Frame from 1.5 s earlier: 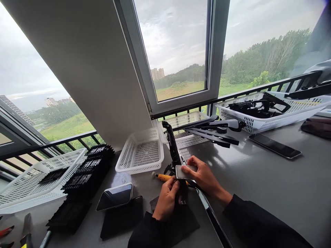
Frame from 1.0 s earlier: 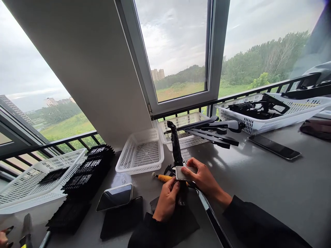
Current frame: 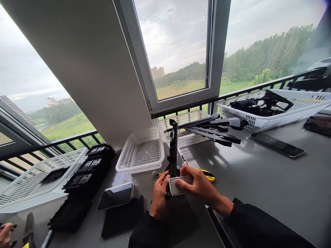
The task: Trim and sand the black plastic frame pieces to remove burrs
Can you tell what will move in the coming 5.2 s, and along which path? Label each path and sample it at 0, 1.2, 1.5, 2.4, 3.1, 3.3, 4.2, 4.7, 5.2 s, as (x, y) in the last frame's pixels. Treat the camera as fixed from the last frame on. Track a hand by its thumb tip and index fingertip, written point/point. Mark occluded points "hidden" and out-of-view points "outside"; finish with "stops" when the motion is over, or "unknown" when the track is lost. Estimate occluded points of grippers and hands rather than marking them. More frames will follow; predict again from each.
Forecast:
long black plastic frame piece: (173, 157) (181, 156) (179, 157) (175, 157) (174, 158) (175, 158) (172, 158) (171, 157) (168, 157)
white-edged sanding block: (179, 185) (182, 175) (181, 177) (182, 178) (186, 175) (185, 182) hidden hidden (186, 183)
left hand: (172, 174)/(175, 171) (181, 178)/(185, 174) (177, 176)/(181, 172) (172, 174)/(175, 172) (173, 174)/(177, 171) (173, 174)/(177, 172) (170, 173)/(173, 171) (169, 172)/(172, 171) (167, 171)/(169, 169)
right hand: (176, 180)/(183, 179) (181, 167)/(187, 172) (181, 169)/(186, 173) (179, 174)/(187, 174) (181, 179)/(185, 178) (181, 187)/(178, 181) (181, 204)/(175, 202) (176, 207)/(168, 201) (185, 189)/(182, 181)

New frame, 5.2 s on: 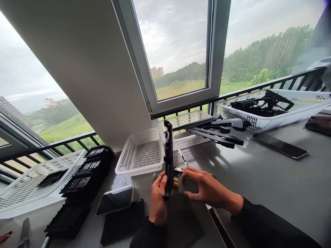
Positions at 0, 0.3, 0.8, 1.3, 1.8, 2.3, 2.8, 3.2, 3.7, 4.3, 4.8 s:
long black plastic frame piece: (169, 158) (172, 159) (174, 159) (176, 158) (179, 157) (176, 159) (177, 158) (175, 159) (176, 159) (174, 161) (174, 162)
white-edged sanding block: (188, 185) (184, 189) (185, 188) (182, 187) (187, 173) (185, 176) (185, 174) (183, 177) (182, 182) (182, 187) (183, 192)
left hand: (168, 173)/(171, 171) (171, 174)/(174, 172) (173, 175)/(175, 172) (176, 177)/(177, 174) (177, 177)/(179, 172) (176, 177)/(179, 171) (177, 176)/(180, 172) (176, 176)/(179, 173) (175, 176)/(180, 173) (172, 175)/(174, 174) (172, 175)/(175, 175)
right hand: (187, 192)/(184, 183) (184, 195)/(178, 183) (184, 194)/(178, 181) (182, 193)/(175, 180) (185, 178)/(180, 166) (182, 179)/(177, 167) (182, 179)/(178, 168) (181, 182)/(178, 171) (181, 190)/(176, 175) (183, 199)/(176, 183) (184, 199)/(176, 183)

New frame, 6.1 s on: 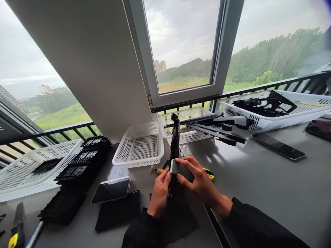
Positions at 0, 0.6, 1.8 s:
white-edged sanding block: (180, 169) (182, 177) (181, 180)
right hand: (180, 177)/(175, 163) (184, 185)/(177, 173) (181, 187)/(179, 173)

